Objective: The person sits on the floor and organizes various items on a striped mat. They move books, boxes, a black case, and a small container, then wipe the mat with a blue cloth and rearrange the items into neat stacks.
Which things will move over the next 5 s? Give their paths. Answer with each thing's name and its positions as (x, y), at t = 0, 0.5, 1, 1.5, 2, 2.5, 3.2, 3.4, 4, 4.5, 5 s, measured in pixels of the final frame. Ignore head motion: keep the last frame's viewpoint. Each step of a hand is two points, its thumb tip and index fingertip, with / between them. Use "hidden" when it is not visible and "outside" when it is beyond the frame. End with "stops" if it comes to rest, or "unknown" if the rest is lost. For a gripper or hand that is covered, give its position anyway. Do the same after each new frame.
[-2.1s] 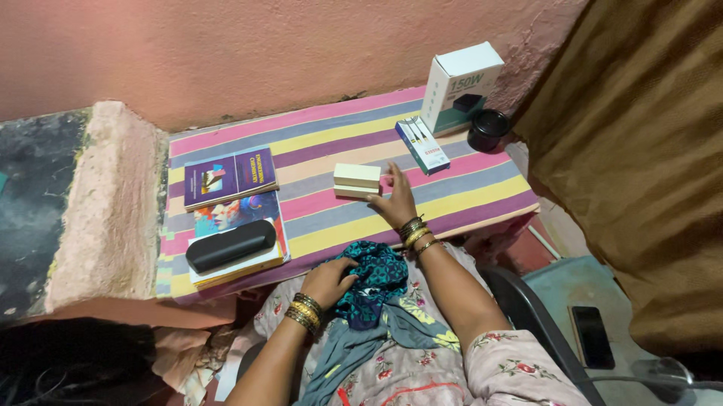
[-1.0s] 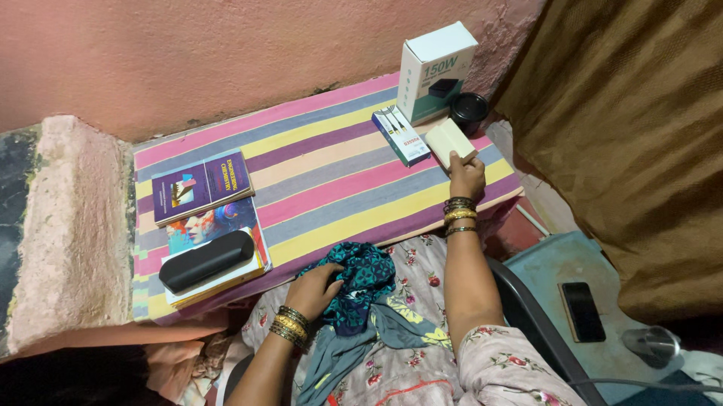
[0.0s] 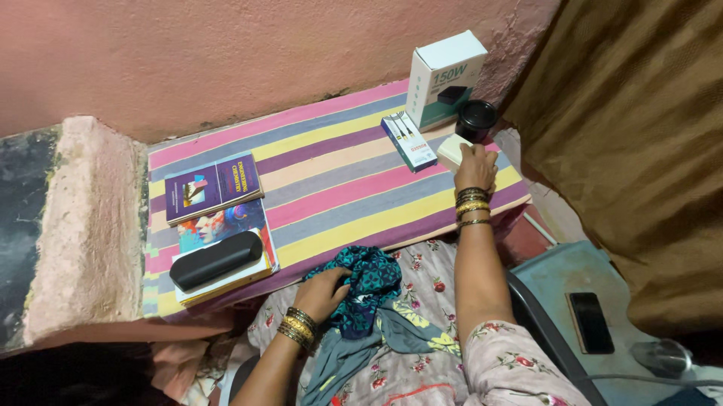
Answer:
small cream box: (458, 152) (439, 147) (437, 142) (440, 137) stops
blue and white pen box: (409, 141) (409, 141) (409, 141) (409, 141) (400, 136) (398, 139) (392, 145) stops
black glasses case: (217, 261) (217, 261) (217, 261) (217, 261) (217, 261) (217, 261) (217, 264) (218, 261) (331, 166) (407, 131) (411, 137)
right hand: (465, 168)/(460, 146) (450, 148)/(440, 142) (441, 158)/(434, 137) (430, 156)/(427, 135) (399, 173)/(398, 164) (402, 174)/(401, 157) (238, 281)/(219, 253) (235, 277)/(221, 253) (331, 185)/(340, 162) (395, 144)/(410, 129) (342, 183)/(347, 165)

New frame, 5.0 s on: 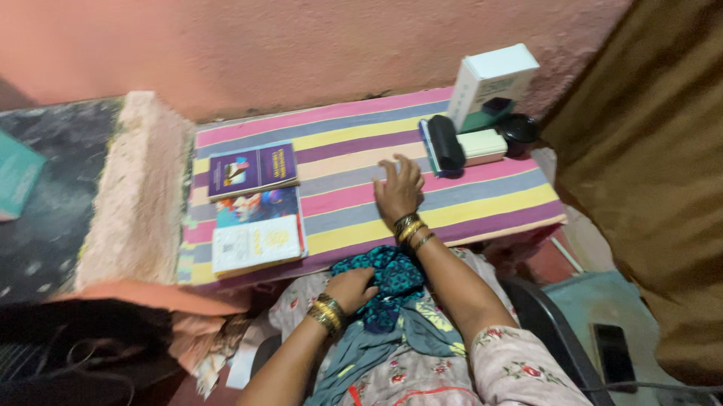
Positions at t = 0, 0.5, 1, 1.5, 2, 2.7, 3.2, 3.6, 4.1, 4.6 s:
white and yellow book: (256, 245) (252, 251) (257, 250) (366, 181) (480, 205) (514, 187) (517, 184) (517, 184) (512, 181) (508, 178)
right hand: (375, 183)/(382, 166) (281, 252)/(277, 215) (288, 252)/(287, 225) (389, 201)/(392, 176) (502, 214)/(495, 196) (477, 175)/(492, 159) (482, 200)/(493, 178) (497, 188)/(543, 185) (507, 189)/(548, 182) (484, 181)/(532, 172)

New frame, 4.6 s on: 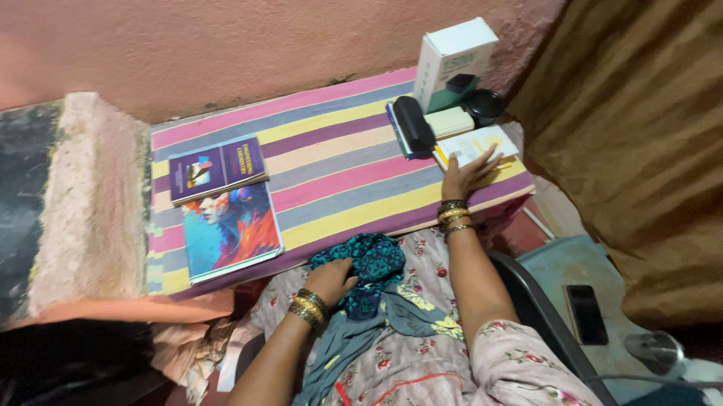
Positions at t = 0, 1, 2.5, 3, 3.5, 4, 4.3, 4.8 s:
purple chemistry book: (217, 169) (214, 166) (317, 179) (350, 174) (352, 170) (392, 119) (464, 118) (458, 115)
right hand: (453, 156)/(498, 143) (257, 180)/(245, 163) (362, 169)/(375, 157) (371, 167)/(375, 159) (355, 180)/(361, 167) (402, 144)/(410, 134) (461, 131)/(470, 128) (456, 129)/(464, 126)

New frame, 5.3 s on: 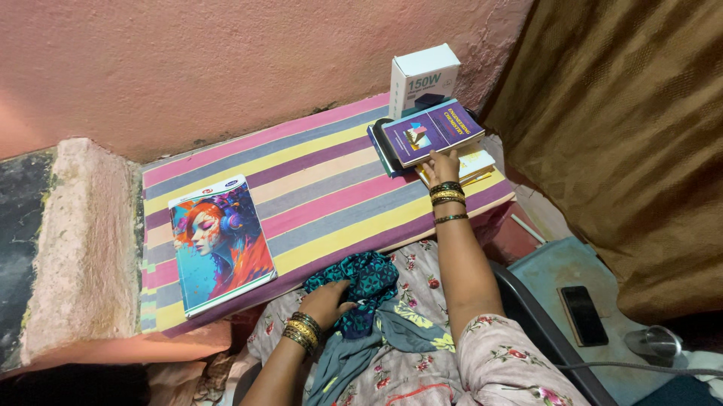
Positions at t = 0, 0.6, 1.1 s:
right hand: (431, 153)/(446, 145) (290, 244)/(283, 229) (265, 302)/(239, 288)

